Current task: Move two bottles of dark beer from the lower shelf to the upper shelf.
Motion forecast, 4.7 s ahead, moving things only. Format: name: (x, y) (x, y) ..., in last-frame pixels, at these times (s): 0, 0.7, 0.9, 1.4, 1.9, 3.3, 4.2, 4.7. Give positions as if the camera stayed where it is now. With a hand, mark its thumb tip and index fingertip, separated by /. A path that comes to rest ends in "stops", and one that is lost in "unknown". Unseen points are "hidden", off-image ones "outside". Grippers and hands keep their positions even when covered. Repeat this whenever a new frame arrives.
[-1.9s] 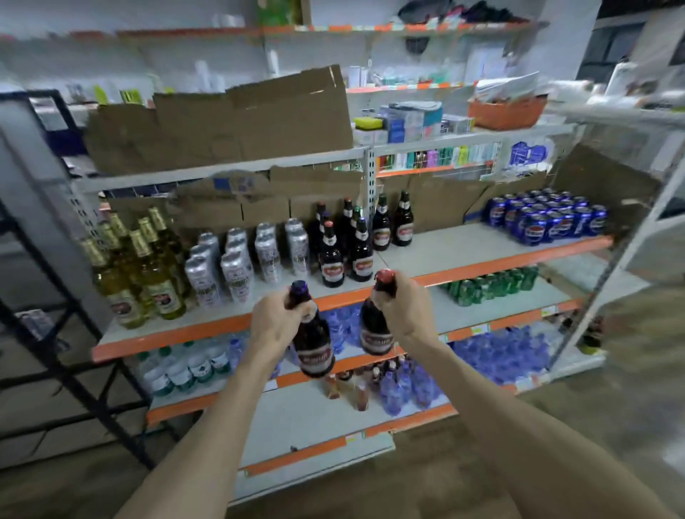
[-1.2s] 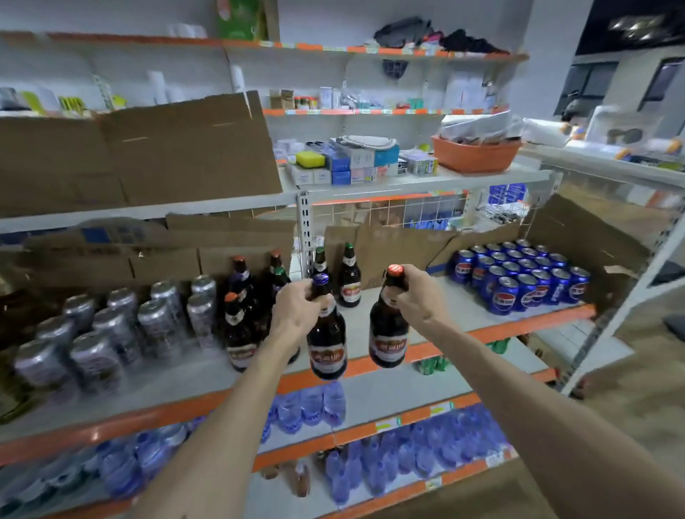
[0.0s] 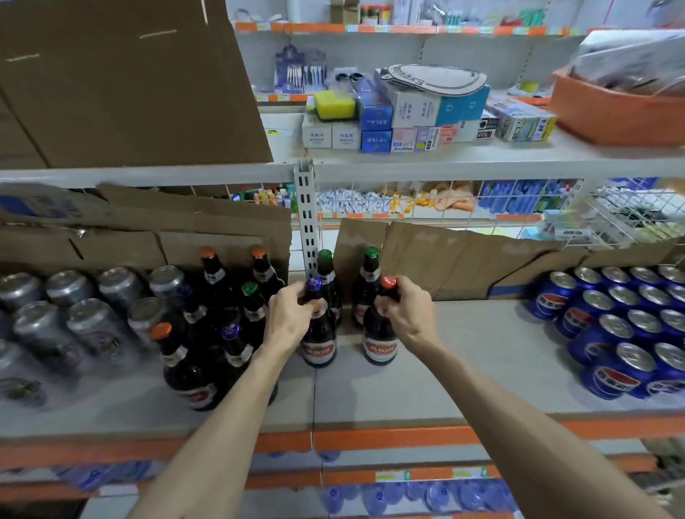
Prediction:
left hand: (324, 299)/(321, 294) (327, 304)/(327, 296) (328, 303)/(328, 298) (328, 309)/(324, 298) (327, 308)/(326, 294) (278, 479)/(286, 449) outside outside
right hand: (382, 301)/(386, 291) (373, 302)/(375, 298) (375, 301)/(377, 297) (373, 304)/(380, 299) (374, 306)/(376, 295) (350, 471)/(365, 442) outside outside

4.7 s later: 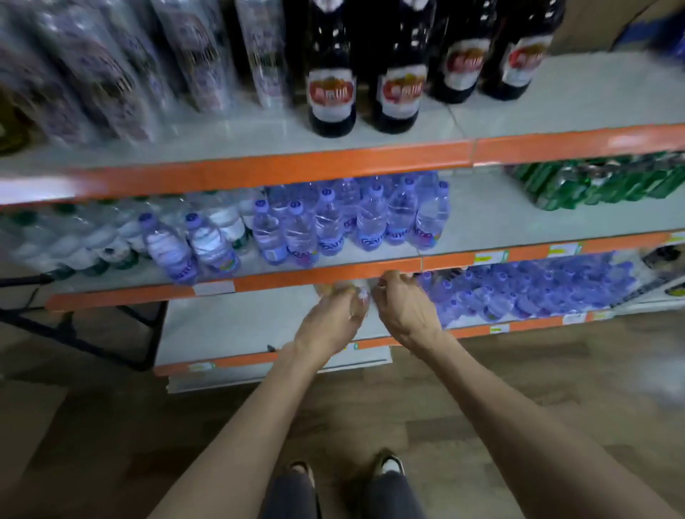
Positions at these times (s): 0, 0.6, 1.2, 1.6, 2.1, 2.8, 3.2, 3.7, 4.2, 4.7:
dark beer bottle with red cap: hidden (328, 264) (328, 264) (331, 260) (333, 265) (319, 265) (295, 285) (286, 326) (308, 373) hidden
dark beer bottle with blue cap: hidden (346, 268) (346, 268) (347, 266) (348, 269) (344, 275) (344, 293) (336, 330) (521, 350) hidden
left hand: (368, 301)/(359, 300) (341, 314)/(341, 304) (333, 268)/(330, 260) (331, 252)/(322, 243) (333, 261)/(329, 258) (317, 260)/(318, 257) (296, 275)/(294, 268) (293, 324)/(292, 311) (323, 345)/(316, 315) unknown
right hand: (377, 287)/(386, 285) (359, 307)/(363, 299) (354, 266)/(359, 266) (348, 253)/(353, 244) (347, 260)/(350, 253) (346, 267)/(346, 262) (345, 283)/(347, 276) (342, 320)/(339, 309) (582, 310)/(628, 294) unknown

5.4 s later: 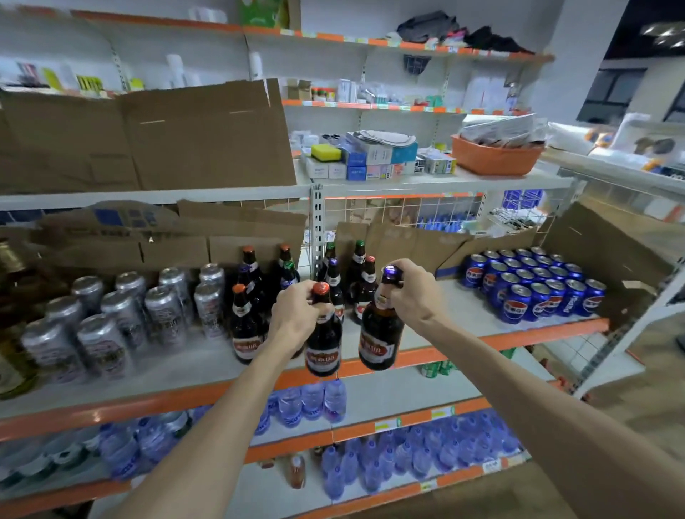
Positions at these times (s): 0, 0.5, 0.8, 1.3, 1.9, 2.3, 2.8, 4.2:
dark beer bottle with red cap: (322, 334) (342, 305) stops
dark beer bottle with blue cap: (382, 323) (389, 296) (383, 299) (376, 307) stops
left hand: (331, 308)/(328, 297) (346, 289)/(344, 281) (343, 292)/(341, 284) (347, 295)/(339, 287) stops
right hand: (389, 288)/(386, 275) (390, 277)/(388, 267) (384, 282)/(381, 273) (377, 291)/(374, 281) (377, 293)/(370, 279) (377, 294)/(373, 282) (377, 292)/(373, 277) (376, 298)/(376, 289)

